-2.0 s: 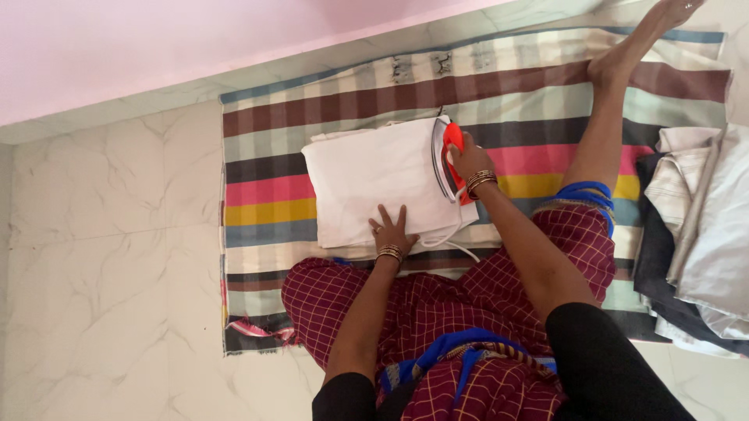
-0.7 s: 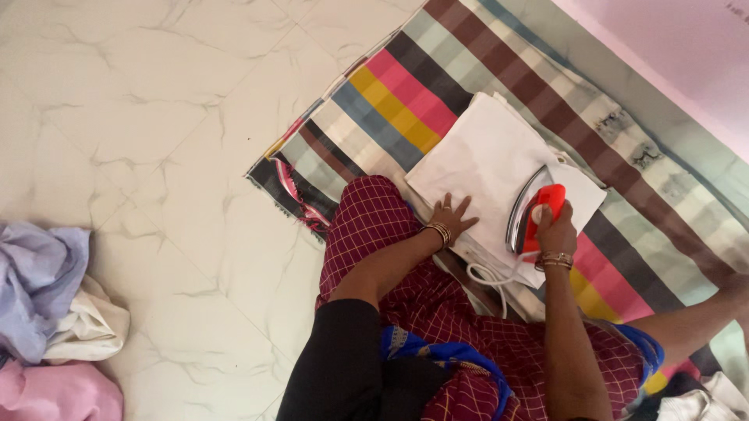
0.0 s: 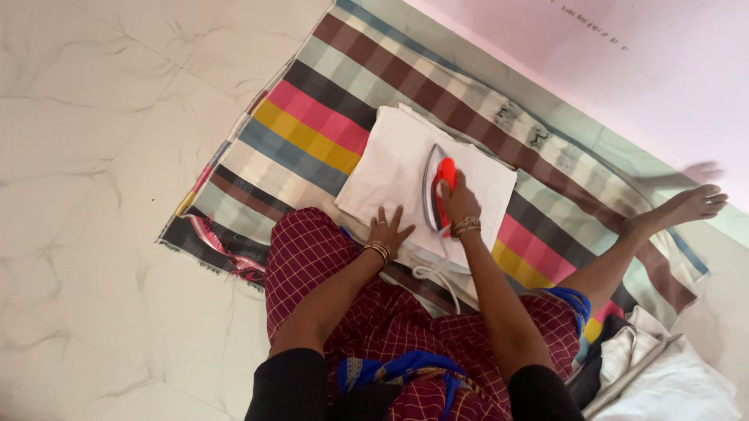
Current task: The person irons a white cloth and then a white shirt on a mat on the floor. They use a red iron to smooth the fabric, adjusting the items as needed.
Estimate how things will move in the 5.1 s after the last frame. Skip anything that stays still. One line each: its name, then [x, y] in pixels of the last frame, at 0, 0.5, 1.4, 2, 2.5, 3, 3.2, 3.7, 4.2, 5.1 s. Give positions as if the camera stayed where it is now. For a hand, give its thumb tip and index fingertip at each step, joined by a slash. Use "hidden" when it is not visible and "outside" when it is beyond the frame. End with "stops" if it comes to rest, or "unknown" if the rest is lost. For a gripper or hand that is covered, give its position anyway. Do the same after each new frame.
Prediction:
red clothes iron: [441, 191] [427, 186] [407, 154] [398, 201] [393, 215] [398, 224] [406, 229] [460, 246] [486, 229] [487, 251]
left hand: [395, 259]/[414, 225] [399, 243]/[417, 225] [397, 245]/[414, 227] [397, 250]/[405, 233] [388, 240]/[381, 222] [371, 223]/[361, 209] [367, 226]/[357, 210] [373, 222]/[363, 208] [421, 245]/[426, 204] [422, 250]/[427, 211]
right hand: [442, 183]/[457, 171] [431, 175]/[445, 161] [408, 143]/[422, 130] [399, 193]/[409, 175] [396, 212]/[398, 191] [399, 220]/[399, 202] [408, 226]/[410, 208] [466, 244]/[476, 229] [497, 222]/[507, 221] [496, 243]/[507, 242]

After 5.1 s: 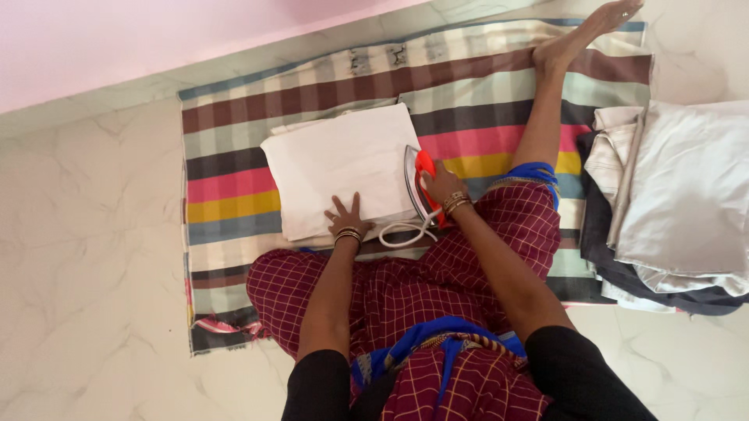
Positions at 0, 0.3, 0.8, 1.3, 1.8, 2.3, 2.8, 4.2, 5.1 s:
red clothes iron: [424, 184] [453, 185] [472, 166] [469, 165] [484, 168] [399, 166] [340, 166] [315, 211] [407, 193]
folded white cloth: [345, 172] [347, 173] [350, 169] [349, 138] [370, 144] [355, 180] stops
left hand: [376, 226]/[355, 193] [387, 200]/[376, 179] [422, 180]/[401, 158] [348, 106]/[348, 97] [279, 173]/[277, 160] [325, 236]/[310, 209] [328, 245]/[319, 216] [314, 233]/[295, 214] [330, 216]/[318, 189]
right hand: [423, 173]/[435, 163] [459, 183]/[466, 175] [475, 171]/[481, 168] [472, 169]/[480, 164] [491, 168]/[493, 164] [406, 162]/[411, 159] [334, 155]/[349, 145] [309, 205]/[313, 189] [406, 188]/[417, 173]

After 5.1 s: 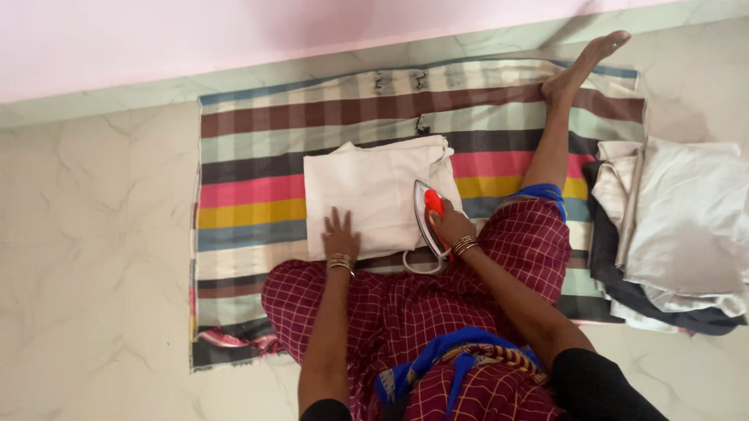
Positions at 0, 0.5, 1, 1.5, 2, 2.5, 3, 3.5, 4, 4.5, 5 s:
red clothes iron: [433, 218] [430, 170] [450, 194] [434, 217] [399, 239] [394, 234] [388, 233] [376, 234] [366, 211] [357, 184] [434, 212]
left hand: [355, 234]/[345, 207] [389, 248]/[379, 213] [391, 251]/[379, 216] [364, 240]/[359, 221] [337, 247]/[313, 219] [332, 241]/[313, 202] [325, 242]/[314, 207] [327, 239]/[319, 209] [325, 239]/[315, 210] [322, 243]/[314, 213] [327, 244]/[312, 219]
right hand: [432, 213]/[443, 198] [421, 159]/[432, 158] [447, 187]/[458, 181] [439, 221]/[440, 204] [402, 244]/[396, 227] [408, 241]/[390, 228] [409, 241]/[394, 227] [386, 244]/[381, 226] [367, 216]/[372, 198] [357, 181]/[370, 170] [428, 204]/[444, 199]

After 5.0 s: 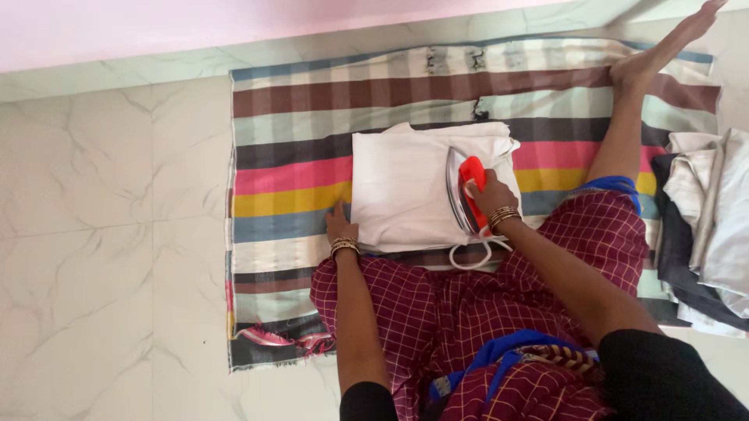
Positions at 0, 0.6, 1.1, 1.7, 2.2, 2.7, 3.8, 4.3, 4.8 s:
red clothes iron: [469, 192] [482, 176] [470, 133] [481, 159] [442, 189] [433, 203] [490, 178] [463, 128] [468, 157]
left hand: [354, 227]/[338, 200] [442, 200]/[432, 178] [434, 189]/[424, 169] [433, 193]/[416, 171] [411, 214]/[390, 186] [389, 211]/[375, 180] [424, 200]/[415, 172] [445, 205]/[435, 182] [445, 209]/[435, 187]
right hand: [464, 183]/[480, 178] [476, 166]/[489, 162] [461, 121]/[470, 116] [475, 152]/[482, 144] [447, 190]/[444, 176] [440, 208]/[434, 192] [491, 167]/[498, 169] [455, 118]/[464, 121] [459, 149]/[472, 147]

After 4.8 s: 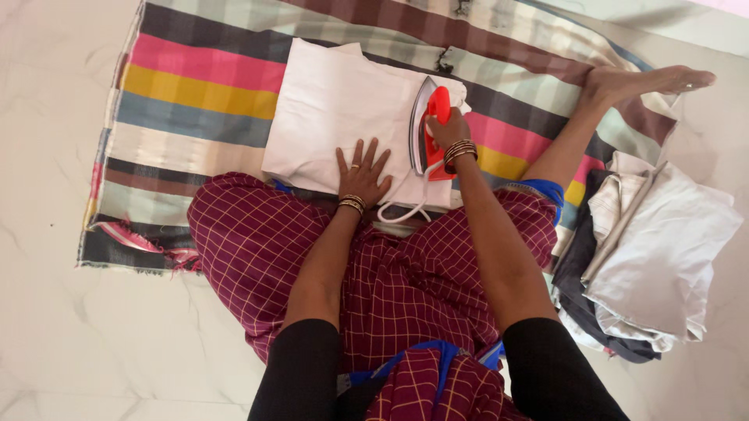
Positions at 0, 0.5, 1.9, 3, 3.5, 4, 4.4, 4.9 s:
red clothes iron: [433, 129] [454, 160] [385, 114] [321, 123] [360, 150] [343, 92] [361, 138] [371, 147]
left hand: [389, 178]/[387, 149] [390, 185]/[386, 157] [378, 151]/[367, 120] [297, 101]/[286, 90] [326, 113]/[315, 88] [334, 134]/[321, 108] [321, 132]/[308, 105] [321, 131]/[304, 105]
right hand: [427, 116]/[441, 118] [440, 150]/[452, 148] [383, 96]/[400, 99] [329, 118]/[342, 110] [365, 143]/[375, 134] [343, 81]/[359, 83] [353, 136]/[365, 128] [363, 148]/[377, 139]

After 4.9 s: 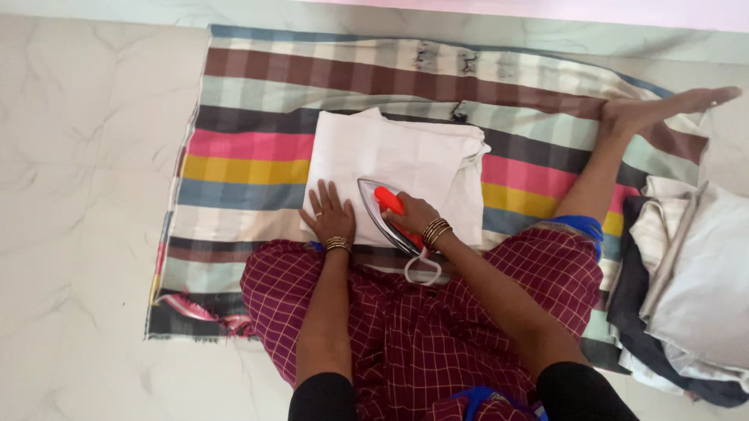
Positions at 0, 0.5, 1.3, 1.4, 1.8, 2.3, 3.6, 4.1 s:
red clothes iron: [391, 214] [465, 171] [521, 195] [520, 198] [578, 214] stops
folded white cloth: [398, 179] [398, 179] [400, 180] [410, 182] [456, 147] outside outside [695, 306]
left hand: [348, 201]/[330, 181] [348, 194]/[332, 173] [338, 185]/[311, 173] [341, 180]/[322, 162] [384, 120]/[381, 92] outside [636, 216]/[636, 170] [624, 203]/[615, 176]
right hand: [386, 212]/[400, 201] [448, 159]/[465, 161] [482, 197]/[499, 188] [481, 200]/[503, 190] [529, 214]/[560, 194] [657, 267]/[722, 244] [674, 244]/[698, 256] [665, 242]/[694, 252]

